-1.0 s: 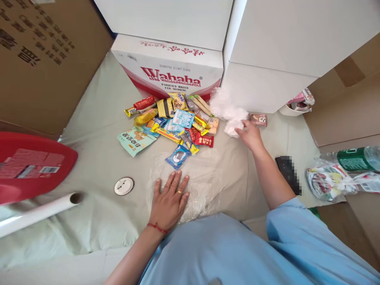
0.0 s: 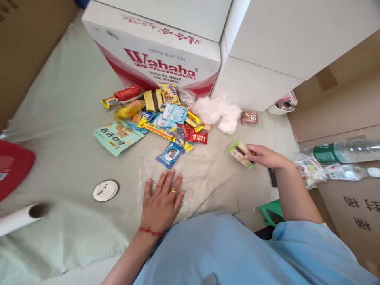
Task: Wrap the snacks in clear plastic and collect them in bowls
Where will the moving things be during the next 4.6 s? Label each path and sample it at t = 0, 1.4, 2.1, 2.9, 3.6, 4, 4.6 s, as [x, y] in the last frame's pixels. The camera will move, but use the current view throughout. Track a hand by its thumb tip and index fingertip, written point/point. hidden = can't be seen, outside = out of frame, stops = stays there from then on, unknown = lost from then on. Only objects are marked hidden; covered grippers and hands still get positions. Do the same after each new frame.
green-edged snack packet: [242, 154] [216, 185] [185, 186] [187, 186] [191, 187] [187, 185] [190, 184]
clear plastic sheet: [184, 180] [184, 180] [184, 180] [184, 180] [184, 180] [184, 180] [190, 188]
left hand: [181, 191]/[183, 174] [176, 198]/[170, 180] [167, 204]/[163, 184] [164, 206]/[159, 188] [155, 234]/[161, 230] [151, 242]/[159, 236] [150, 233]/[155, 231]
right hand: [242, 155]/[242, 156] [212, 193]/[209, 179] [194, 191]/[182, 177] [196, 191]/[186, 178] [206, 195]/[200, 182] [191, 194]/[187, 178] [215, 218]/[209, 205]

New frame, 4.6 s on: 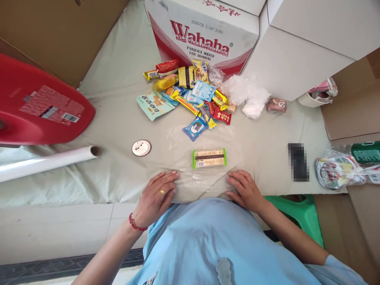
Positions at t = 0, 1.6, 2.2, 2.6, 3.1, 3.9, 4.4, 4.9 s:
green-edged snack packet: [210, 158] [204, 157] [203, 156] [204, 152] [212, 155] stops
clear plastic sheet: [207, 166] [206, 153] [204, 151] [207, 150] [209, 151] [208, 157] stops
left hand: [173, 190]/[177, 189] [162, 140]/[164, 150] [161, 148]/[159, 156] [202, 162]/[210, 153] [202, 155]/[206, 150] [169, 139]/[175, 140] [185, 156]/[184, 149] [214, 167]/[218, 160]
right hand: [230, 193]/[225, 180] [203, 161]/[196, 152] [202, 160]/[196, 151] [204, 158]/[198, 153] [207, 135]/[205, 127] [211, 169]/[198, 166] [218, 168]/[204, 162] [231, 163]/[220, 158]

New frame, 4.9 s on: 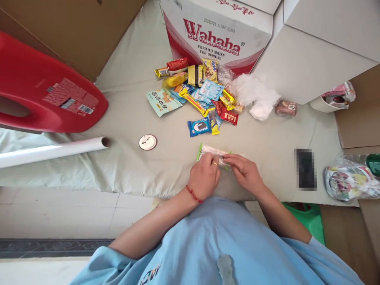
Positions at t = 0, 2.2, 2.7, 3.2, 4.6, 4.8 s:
green-edged snack packet: [213, 155] [253, 129] [280, 120] hidden [284, 122] [284, 122]
clear plastic sheet: [214, 156] [253, 129] [280, 120] hidden [284, 122] [284, 122]
clear plastic sheet: [261, 110] [261, 110] [261, 110] [261, 110] [215, 155] [216, 154]
right hand: [234, 163]/[223, 158] [261, 136]/[258, 127] [286, 116]/[284, 116] [271, 108]/[272, 103] [232, 148]/[235, 152] [233, 147]/[235, 149]

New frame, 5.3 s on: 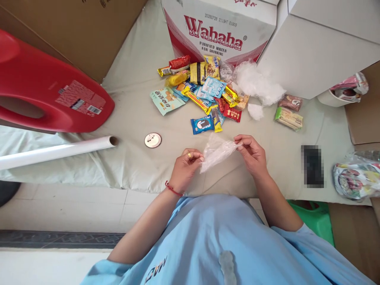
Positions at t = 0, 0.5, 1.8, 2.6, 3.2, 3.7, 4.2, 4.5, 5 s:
clear plastic sheet: [217, 151] [213, 152] [211, 149] [204, 157] [212, 156] [217, 156] [210, 158] [221, 153] [220, 163]
left hand: [204, 158]/[203, 156] [200, 152]/[200, 152] [181, 144]/[179, 150] [203, 153]/[196, 152] [182, 135]/[187, 150] [193, 153]/[193, 163] unknown
right hand: [239, 147]/[238, 148] [245, 141]/[241, 141] [247, 154]/[244, 154] [212, 152]/[213, 154] [242, 145]/[245, 148] [243, 140]/[245, 144] [242, 144]/[243, 147] [251, 152]/[250, 155] [222, 118]/[219, 120]

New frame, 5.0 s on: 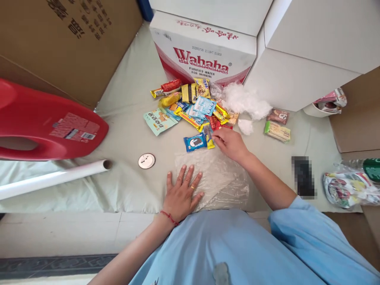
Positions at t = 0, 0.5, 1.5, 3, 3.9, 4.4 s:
light blue snack packet: [205, 105] [205, 105] hidden [201, 103] [259, 149] [206, 178]
dark blue cookie packet: [195, 142] [208, 137] [212, 142] stops
left hand: [200, 191]/[202, 173] [201, 190]/[201, 174] [198, 189]/[200, 174] [196, 187]/[199, 175] [196, 187]/[197, 171] [197, 186]/[194, 167]
right hand: [213, 137]/[211, 138] [208, 145]/[211, 137] unknown

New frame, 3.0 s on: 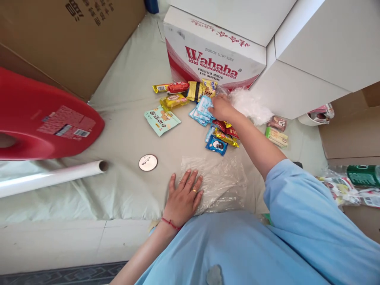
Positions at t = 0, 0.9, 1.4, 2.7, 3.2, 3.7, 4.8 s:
clear plastic sheet: [217, 182] [217, 182] [217, 182] [205, 182] [208, 176] [207, 171] [209, 178]
light blue snack packet: [205, 105] [260, 154] [211, 181] [213, 178] [213, 178] [213, 178] [207, 179]
left hand: [201, 190]/[204, 178] [200, 190]/[202, 174] [202, 189]/[199, 170] [172, 188]/[180, 173] [188, 190]/[190, 190] [177, 191]/[182, 185] [167, 163]/[172, 160]
right hand: [208, 109]/[209, 104] [264, 159]/[264, 148] [217, 183]/[204, 173] [230, 169]/[227, 171] [228, 161]/[227, 164] [212, 154]/[208, 151] [214, 189]/[201, 187]

